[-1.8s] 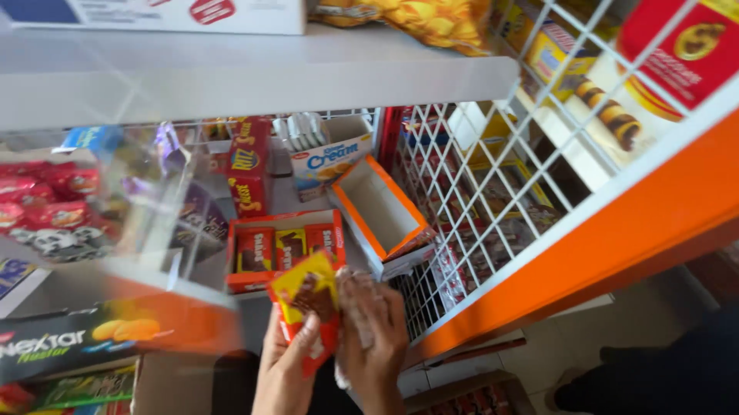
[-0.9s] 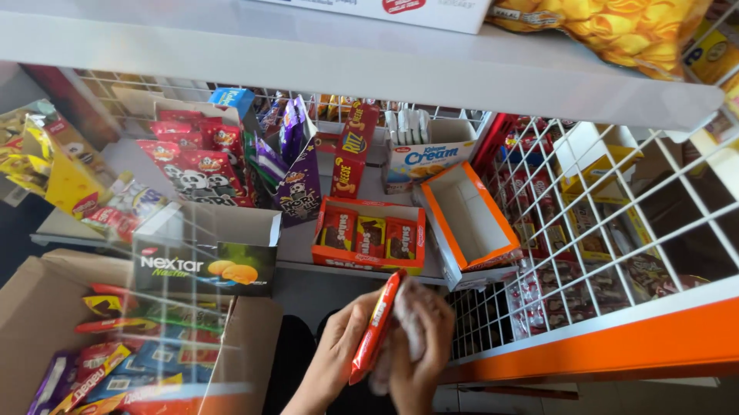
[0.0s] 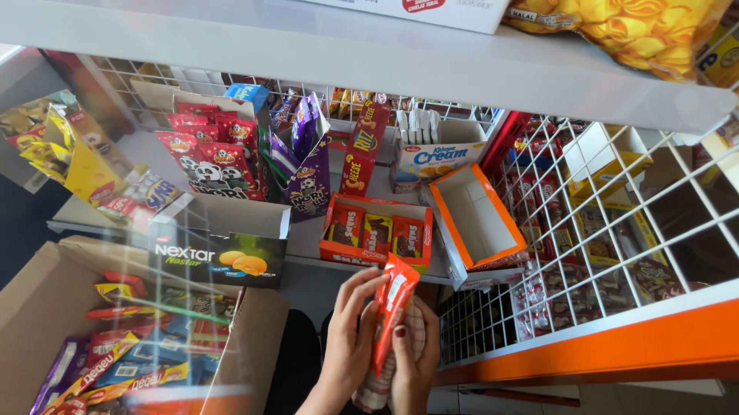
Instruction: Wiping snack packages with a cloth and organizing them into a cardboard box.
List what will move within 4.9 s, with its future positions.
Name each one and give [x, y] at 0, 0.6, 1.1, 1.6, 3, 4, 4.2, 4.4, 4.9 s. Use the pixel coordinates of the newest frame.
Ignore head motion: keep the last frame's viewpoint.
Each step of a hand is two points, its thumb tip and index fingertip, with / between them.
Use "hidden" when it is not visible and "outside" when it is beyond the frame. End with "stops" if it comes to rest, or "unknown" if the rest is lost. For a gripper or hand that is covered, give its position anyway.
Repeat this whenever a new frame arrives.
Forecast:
white checkered cloth: [398, 346] [397, 319] [395, 354] [428, 332] [391, 330] [278, 376] [272, 387] [304, 370] [288, 381]
red and yellow Snaps packet: [393, 309] [382, 307] [376, 314] [417, 320] [371, 231] stops
red and yellow Snaps packet: [119, 311] [119, 311] [119, 311] [119, 311] [119, 311] [104, 334] [100, 341] [95, 348] [291, 344]
left hand: [376, 306]/[374, 275] [357, 306]/[372, 282] [357, 298]/[363, 279] [419, 335]/[410, 274] [383, 281]/[390, 265] [118, 320]/[123, 310] [118, 316]/[118, 314] [91, 347]/[88, 340] [272, 325]/[306, 307]
right hand: [402, 326]/[409, 300] [392, 325]/[399, 302] [391, 340]/[396, 313] [428, 314]/[433, 294] [376, 298]/[388, 264] [273, 383]/[261, 343] [274, 392]/[261, 351] [299, 378]/[291, 337] [288, 387]/[288, 359]

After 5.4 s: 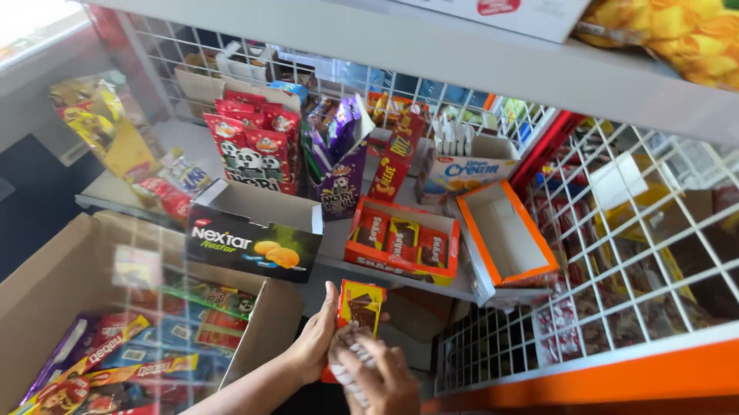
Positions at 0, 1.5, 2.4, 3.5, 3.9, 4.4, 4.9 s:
white checkered cloth: [352, 360] [408, 342] [375, 351] [386, 368] [394, 345] [390, 342] [402, 367]
red and yellow Snaps packet: [356, 320] [352, 320] [363, 326] [371, 339] [377, 335] [383, 320] [382, 346]
left hand: [331, 285]/[377, 293] [345, 292]/[369, 282] [352, 304]/[388, 283] [362, 316]/[367, 290] [368, 324]/[387, 300] [365, 320]/[379, 294] [370, 323]/[381, 303]
right hand: [355, 374]/[350, 342] [395, 345]/[399, 317] [373, 353]/[377, 326] [408, 346]/[415, 320] [395, 355]/[403, 325] [392, 349]/[398, 323] [392, 359]/[401, 332]

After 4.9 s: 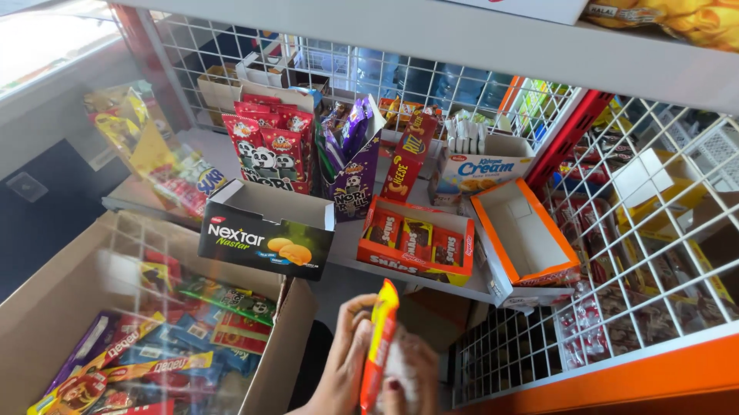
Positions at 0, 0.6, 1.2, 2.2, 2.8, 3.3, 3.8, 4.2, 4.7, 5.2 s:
white checkered cloth: [401, 369] [419, 362] [488, 344] [455, 301] [417, 340] [395, 357] [393, 361] [392, 364] [393, 370] [417, 358]
red and yellow Snaps packet: [379, 346] [405, 298] [428, 233] [443, 237] stops
red and yellow Snaps packet: [156, 277] [156, 277] [156, 277] [156, 277] [161, 269] [234, 295] [363, 340] [406, 337] [401, 323] [399, 341]
left hand: [368, 324]/[380, 304] [406, 288]/[411, 265] [438, 228]/[426, 219] [343, 314]/[365, 305] [151, 270]/[152, 260] [137, 312]/[123, 301] [326, 361]/[323, 350] [375, 346]/[388, 334] [374, 365]/[389, 319] [380, 386]/[397, 325]
right hand: [390, 361]/[400, 334] [423, 348]/[437, 322] [488, 344]/[506, 323] [445, 324]/[441, 299] [418, 347]/[419, 315] [397, 357]/[406, 323] unknown

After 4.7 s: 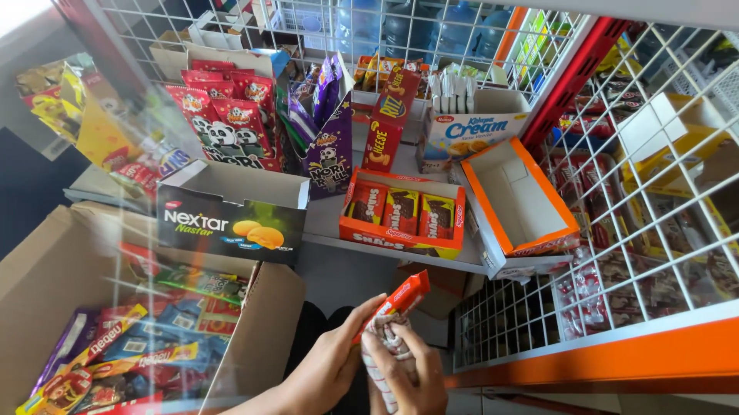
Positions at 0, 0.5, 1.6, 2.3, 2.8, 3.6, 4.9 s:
white checkered cloth: [383, 355] [408, 342] [382, 360] [411, 337] [410, 345] [378, 351] [365, 361]
red and yellow Snaps packet: [393, 307] [390, 325] [375, 325] [377, 333] [373, 336] [355, 331] [351, 304]
left hand: [366, 349]/[380, 303] [371, 371]/[388, 309] [354, 324]/[384, 320] [360, 334]/[383, 308] [369, 355]/[384, 318] [356, 334]/[378, 316] [343, 311]/[347, 285]
right hand: [388, 368]/[381, 335] [392, 355]/[388, 323] [373, 364]/[387, 332] [403, 344]/[416, 314] [392, 352]/[410, 318] [370, 365]/[383, 331] [362, 364]/[366, 339]

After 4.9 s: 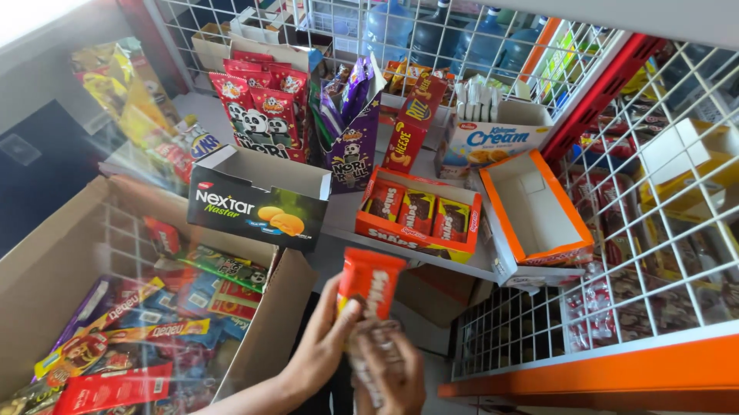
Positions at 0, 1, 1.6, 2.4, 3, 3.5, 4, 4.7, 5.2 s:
white checkered cloth: [375, 357] [364, 362] [384, 372] [394, 348] [425, 346] [447, 321] [458, 309] [455, 320] [423, 336]
red and yellow Snaps packet: [367, 300] [357, 313] [372, 330] [410, 225] [439, 214] stops
red and yellow Snaps packet: [163, 235] [163, 235] [163, 235] [163, 235] [163, 235] [163, 235] [163, 235] [142, 221] [246, 308]
left hand: [358, 306]/[364, 281] [340, 301]/[380, 293] [356, 307]/[374, 296] [399, 216]/[401, 212] [442, 225]/[430, 204] [451, 223]/[448, 223] [195, 265]/[170, 253] [168, 223]/[126, 217] [265, 367]/[231, 280]
right hand: [372, 360]/[379, 336] [355, 367]/[367, 338] [383, 364]/[404, 333] [390, 347]/[403, 318] [422, 339]/[435, 317] unknown

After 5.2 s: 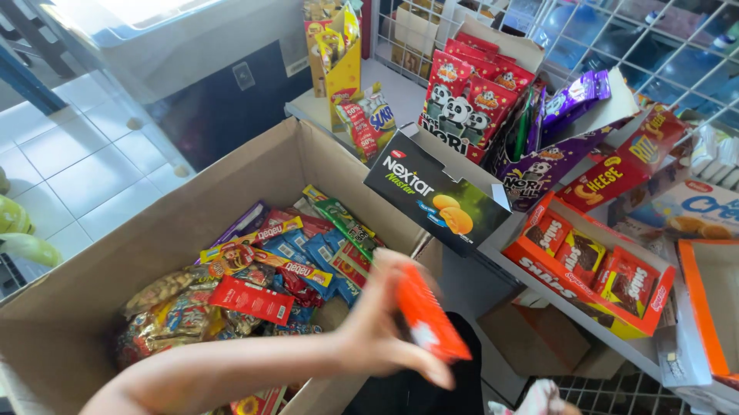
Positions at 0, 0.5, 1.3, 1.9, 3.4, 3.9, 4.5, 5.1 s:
white checkered cloth: [529, 403] outside [518, 380] [488, 394] [529, 386] [515, 402] outside [477, 414]
red and yellow Snaps packet: [430, 314] [554, 357] [501, 357] [481, 333] [487, 372] [503, 343] [516, 386] [501, 360]
left hand: [439, 384]/[419, 277] [523, 344]/[554, 362] [480, 327]/[514, 330] [463, 303]/[483, 308] [493, 346]/[509, 351] [483, 327]/[500, 313] [516, 390]/[527, 367] [489, 341]/[502, 322]

